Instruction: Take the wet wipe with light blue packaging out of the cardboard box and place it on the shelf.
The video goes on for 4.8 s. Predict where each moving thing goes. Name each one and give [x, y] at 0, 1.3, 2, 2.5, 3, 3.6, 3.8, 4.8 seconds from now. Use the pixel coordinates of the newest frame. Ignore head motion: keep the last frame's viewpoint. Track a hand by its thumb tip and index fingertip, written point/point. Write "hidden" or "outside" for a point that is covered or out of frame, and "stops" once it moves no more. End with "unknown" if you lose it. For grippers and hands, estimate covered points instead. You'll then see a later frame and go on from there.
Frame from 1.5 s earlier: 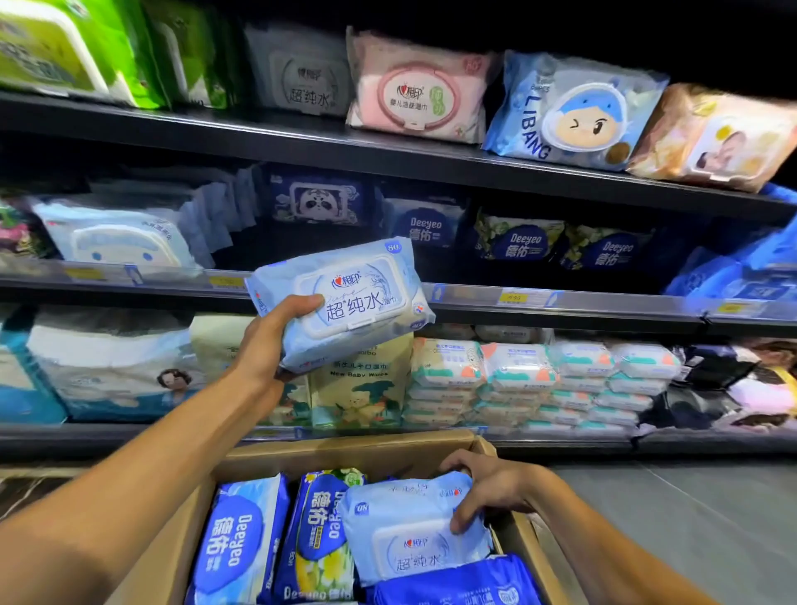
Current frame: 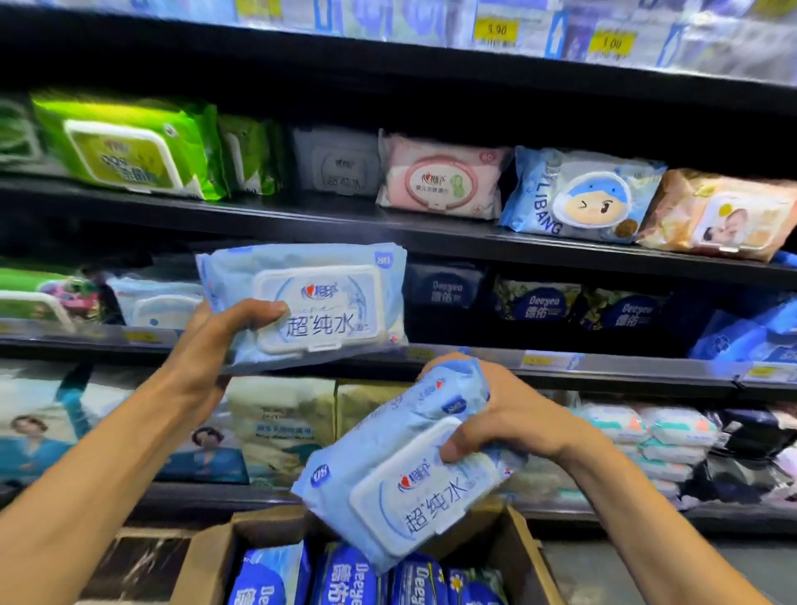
light blue wet wipe pack: [305, 306] [302, 165] [330, 168] [341, 164] [296, 94] hidden hidden hidden
light blue wet wipe pack: [408, 462] [482, 272] [481, 281] [471, 270] [352, 202] [318, 159] [312, 165] [309, 170]
left hand: [281, 308]/[289, 295] [314, 176]/[261, 152] [314, 175]/[272, 115] [315, 159]/[298, 126] [319, 200]/[253, 115] [282, 156]/[231, 69] [292, 172]/[223, 81] [326, 274]/[310, 245]
right hand: [450, 454]/[429, 400] [502, 275]/[509, 223] [498, 290]/[515, 234] [491, 271]/[499, 227] [394, 195]/[451, 123] [337, 192]/[363, 111] [340, 191]/[351, 127] [391, 306]/[383, 235]

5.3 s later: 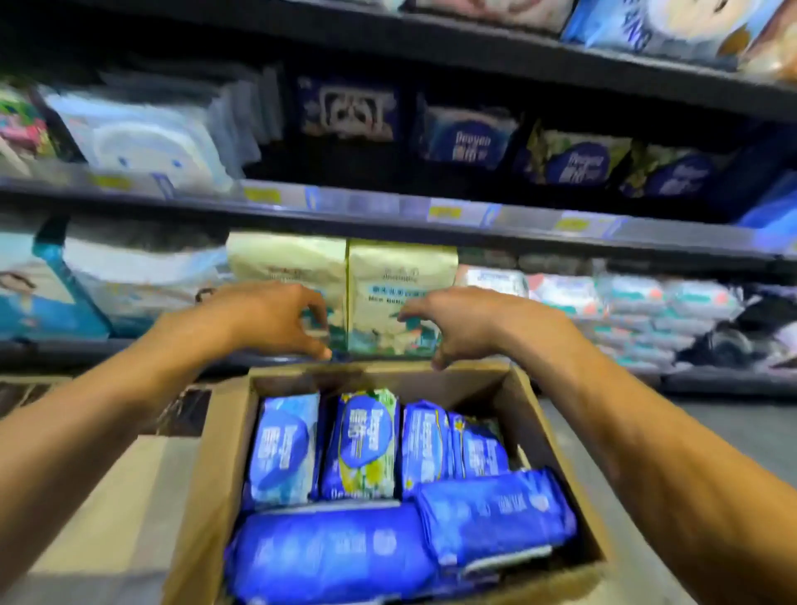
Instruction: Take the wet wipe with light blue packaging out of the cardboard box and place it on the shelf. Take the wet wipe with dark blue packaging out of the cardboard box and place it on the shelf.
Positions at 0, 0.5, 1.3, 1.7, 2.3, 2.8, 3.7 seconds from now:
blue Deeyeo wet wipe pack: [284, 449] [284, 449] [282, 448] [281, 451] [287, 417] [387, 186] [502, 94]
floral blue Deeyeo wet wipe pack: [362, 444] [362, 444] [363, 446] [359, 446] [360, 422] [542, 132] outside
left hand: [332, 360]/[327, 326] [303, 462]/[301, 399] [299, 449]/[288, 408] [289, 465]/[308, 441] [295, 440]/[337, 379] [369, 207]/[350, 151] [514, 88]/[447, 82]
right hand: [435, 368]/[399, 313] [401, 443]/[389, 412] [368, 457]/[375, 457] [346, 443]/[363, 458] [346, 433]/[348, 418] [540, 180]/[531, 141] [783, 49]/[739, 30]

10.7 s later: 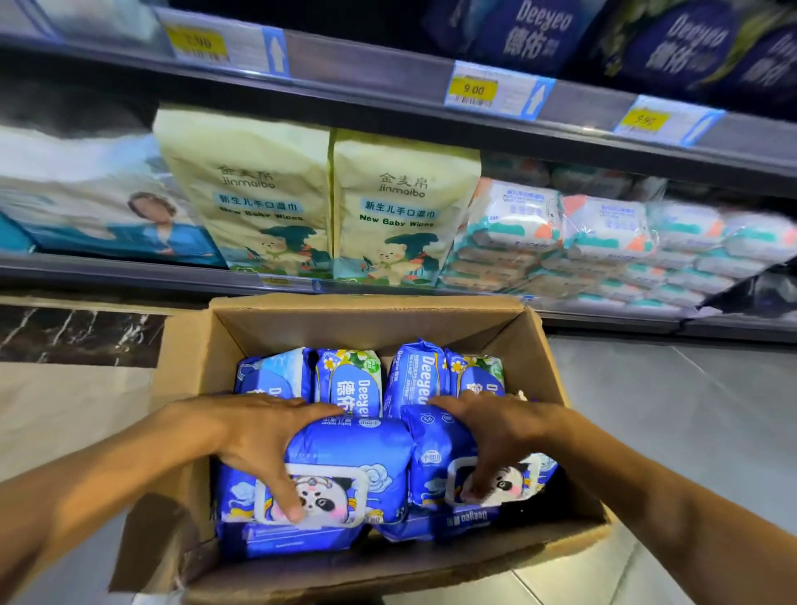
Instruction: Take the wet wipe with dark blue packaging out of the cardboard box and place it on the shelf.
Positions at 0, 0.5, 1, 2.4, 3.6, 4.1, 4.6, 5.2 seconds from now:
dark blue panda wet wipe pack: [314, 474] [298, 393] [269, 275] outside outside outside outside outside
dark blue panda wet wipe pack: [479, 459] [521, 368] [631, 236] outside [567, 41] [544, 69] [526, 90] [486, 78]
left hand: [304, 519]/[348, 409] [277, 443]/[328, 343] [204, 335]/[256, 240] outside outside outside outside [407, 33]/outside
right hand: [471, 500]/[430, 394] [505, 393]/[464, 341] [601, 252]/[539, 210] [698, 24]/outside [555, 117]/[493, 8] unknown

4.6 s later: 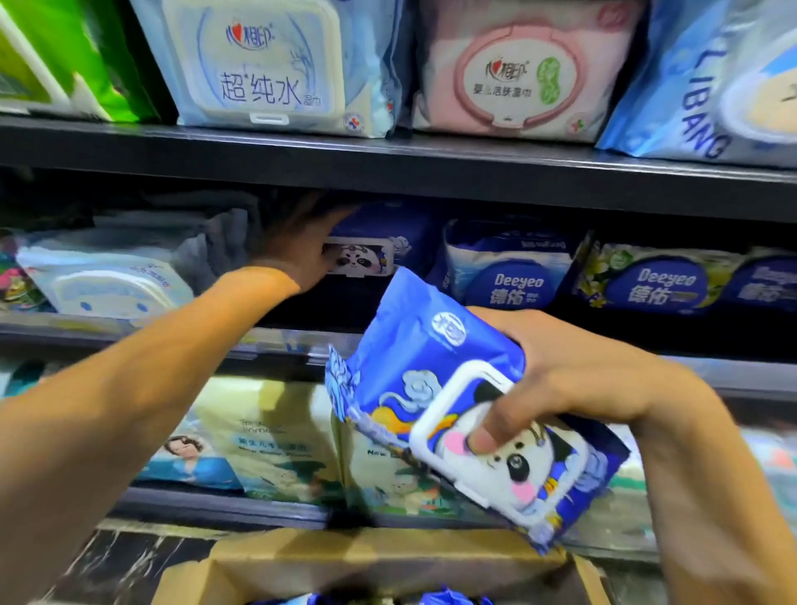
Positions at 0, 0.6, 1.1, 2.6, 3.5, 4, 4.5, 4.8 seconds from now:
dark blue panda wet wipe pack: [367, 241] [315, 237] hidden hidden hidden hidden hidden hidden
dark blue panda wet wipe pack: [473, 405] [412, 433] [297, 299] [337, 264] [323, 289] stops
left hand: [338, 251]/[350, 206] [324, 437]/[303, 294] [221, 270]/[225, 268] [289, 281]/[282, 225] outside/[391, 528] outside/[351, 602] outside/[365, 588] outside
right hand: [481, 446]/[433, 367] [402, 424]/[393, 295] [340, 301]/[348, 290] [401, 296]/[416, 241] [543, 578]/[503, 506] outside outside/[466, 593] outside/[458, 594]

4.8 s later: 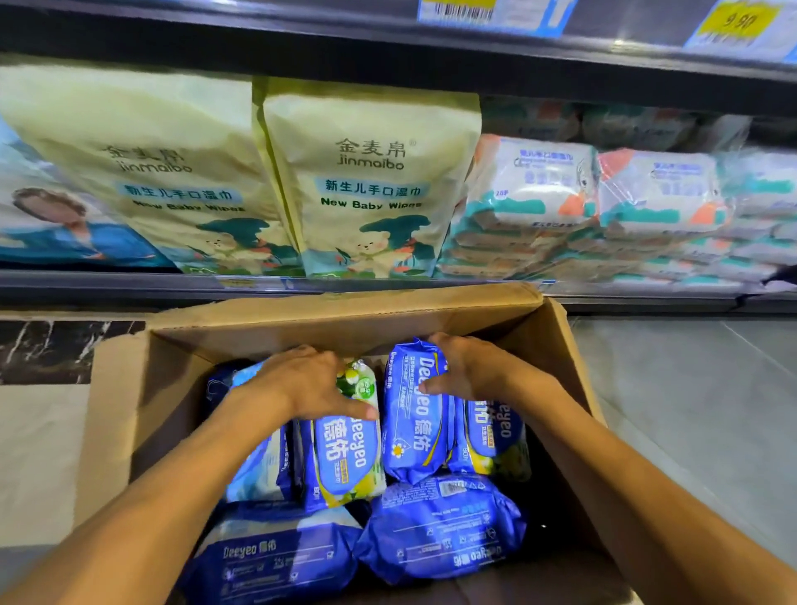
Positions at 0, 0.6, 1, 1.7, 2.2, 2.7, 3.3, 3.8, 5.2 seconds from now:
floral blue Deeyeo wet wipe pack: [340, 437] [308, 426] [249, 437] [243, 387] [219, 293] outside outside outside outside
floral blue Deeyeo wet wipe pack: [417, 409] [403, 415] [358, 408] [363, 411] [399, 387] [752, 154] outside outside outside
left hand: [379, 417]/[348, 364] [315, 468]/[316, 365] [241, 490]/[248, 376] [205, 440]/[194, 339] [164, 355]/[115, 213] unknown
right hand: [419, 384]/[428, 342] [390, 396]/[416, 360] [338, 408]/[371, 369] [328, 435]/[343, 417] [405, 452]/[399, 402] outside unknown

